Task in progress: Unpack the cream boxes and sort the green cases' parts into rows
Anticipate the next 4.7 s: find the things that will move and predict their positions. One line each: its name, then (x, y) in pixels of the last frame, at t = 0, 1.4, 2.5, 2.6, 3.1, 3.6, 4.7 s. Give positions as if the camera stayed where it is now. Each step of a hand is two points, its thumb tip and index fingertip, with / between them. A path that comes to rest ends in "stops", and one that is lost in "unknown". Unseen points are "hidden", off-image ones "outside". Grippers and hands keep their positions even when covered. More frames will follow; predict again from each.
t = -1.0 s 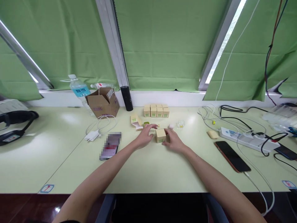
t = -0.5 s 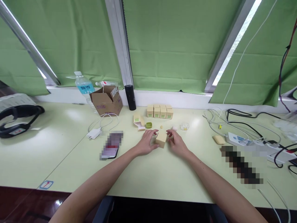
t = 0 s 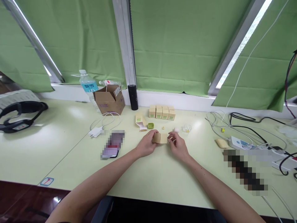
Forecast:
left hand: (157, 143)/(159, 134) (159, 143)/(161, 134) (159, 141)/(160, 131) (158, 141)/(160, 132) (157, 140)/(163, 133) (158, 141)/(163, 129) (160, 142)/(167, 134)
right hand: (169, 140)/(168, 135) (168, 141)/(172, 130) (172, 137)/(174, 129) (172, 137)/(174, 129) (176, 137)/(176, 131) (172, 141)/(166, 134) (170, 138)/(169, 141)

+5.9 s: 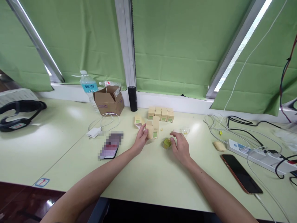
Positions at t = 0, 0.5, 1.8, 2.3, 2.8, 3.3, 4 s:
small cream cardboard box: (152, 130) (163, 139) (165, 136) (165, 138) stops
left hand: (147, 128)/(149, 125) (157, 136)/(163, 135) (162, 146)/(162, 133) (160, 146)/(161, 135) (161, 146)/(162, 134) (162, 151)/(163, 134) (161, 143)/(163, 134)
right hand: (172, 138)/(170, 135) (167, 144)/(164, 141) (167, 139)/(168, 137) (164, 143)/(166, 138) (168, 139)/(167, 138) stops

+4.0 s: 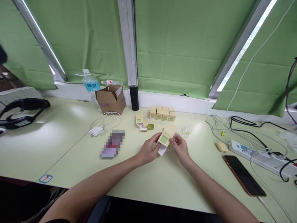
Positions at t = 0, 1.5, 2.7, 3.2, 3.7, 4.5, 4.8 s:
small cream cardboard box: (166, 139) (168, 139) (125, 119) (131, 123) stops
left hand: (162, 143)/(164, 133) (165, 145)/(163, 142) (121, 120)/(120, 123) (127, 122)/(125, 125) (129, 114)/(129, 115) (164, 146)/(166, 137) (165, 143)/(167, 142)
right hand: (170, 138)/(169, 138) (166, 143)/(167, 139) (172, 138)/(171, 135) (172, 139)/(171, 135) (176, 136)/(175, 133) (167, 147)/(166, 140) (163, 149)/(165, 137)

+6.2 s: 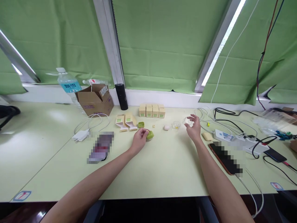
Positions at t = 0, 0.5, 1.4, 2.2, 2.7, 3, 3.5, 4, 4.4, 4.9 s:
clear plastic cover: (188, 122) (180, 125) hidden (181, 126) stops
white rounded insert: hidden hidden hidden (154, 140) (155, 138) (155, 139) (155, 140) (155, 137) (158, 133) (161, 126)
left hand: (149, 131)/(149, 133) (150, 131)/(149, 133) (151, 132)/(149, 134) (152, 133)/(152, 132) (156, 138)/(159, 134) (156, 139)/(159, 136) (156, 140)/(159, 136) (155, 138)/(160, 134) (156, 141)/(156, 133) (153, 140)/(154, 132)
right hand: (186, 124)/(190, 115) (180, 129)/(179, 120) (173, 129)/(171, 123) (156, 142)/(152, 138) (156, 142)/(152, 134) (155, 142)/(152, 136) (156, 142)/(153, 137) (158, 140)/(153, 136) (159, 136)/(157, 132) (161, 127)/(160, 125)

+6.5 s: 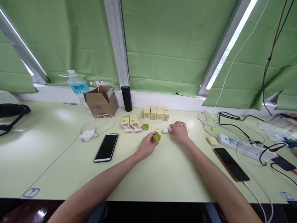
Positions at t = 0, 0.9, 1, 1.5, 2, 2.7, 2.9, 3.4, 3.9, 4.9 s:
green plastic case: (157, 138) (157, 137) (156, 137) (157, 137) (161, 137) (160, 138) (160, 139) (161, 138) (161, 140) (167, 133)
tiny yellow-green part: hidden hidden hidden hidden hidden hidden hidden hidden (158, 138) (156, 132)
left hand: (157, 142)/(158, 134) (158, 142)/(159, 134) (158, 142)/(158, 134) (159, 142)/(159, 133) (157, 137)/(158, 133) (160, 140)/(157, 140) (160, 140)/(157, 141) (158, 141)/(157, 133) (156, 139)/(158, 139) (154, 131)/(156, 135)
right hand: (173, 132)/(170, 127) (170, 133)/(166, 125) (170, 133)/(166, 126) (164, 139)/(160, 138) (161, 141)/(160, 133) (160, 143)/(159, 134) (160, 143)/(159, 135) (160, 142)/(160, 135) (162, 143)/(158, 135) (168, 136)/(166, 129)

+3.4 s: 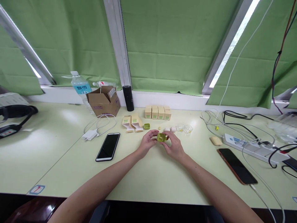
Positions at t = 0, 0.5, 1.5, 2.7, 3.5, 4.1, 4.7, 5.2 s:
green plastic case: (162, 138) (162, 140) (169, 132) (154, 125) hidden hidden hidden hidden
tiny yellow-green part: hidden (159, 138) (157, 132) (159, 134) (159, 131) (162, 130) stops
left hand: (159, 141)/(159, 133) (157, 139)/(160, 139) (156, 130)/(157, 134) (153, 127)/(156, 124) (157, 133)/(158, 136) (161, 130)/(162, 130) stops
right hand: (161, 142)/(161, 134) (163, 143)/(159, 135) (170, 135)/(168, 128) (167, 138)/(165, 130) (165, 140)/(162, 142) stops

